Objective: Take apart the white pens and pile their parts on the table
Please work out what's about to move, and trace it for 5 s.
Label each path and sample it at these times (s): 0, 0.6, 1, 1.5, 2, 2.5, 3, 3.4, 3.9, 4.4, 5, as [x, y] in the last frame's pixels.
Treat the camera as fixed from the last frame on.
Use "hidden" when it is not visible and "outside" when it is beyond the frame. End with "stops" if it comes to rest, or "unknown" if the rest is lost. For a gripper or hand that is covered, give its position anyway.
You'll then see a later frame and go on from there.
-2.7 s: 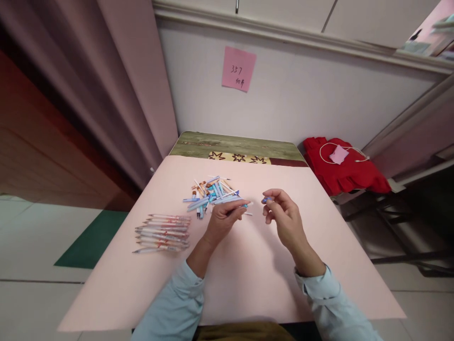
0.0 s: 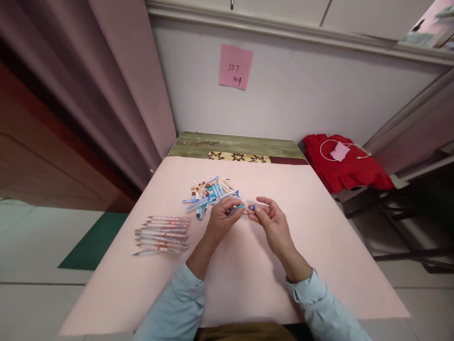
small blue pen end piece: [252, 207] [253, 205] [251, 207] [249, 210] [261, 203] [255, 204] [254, 206] [256, 205] [258, 204] [255, 205] [253, 204]

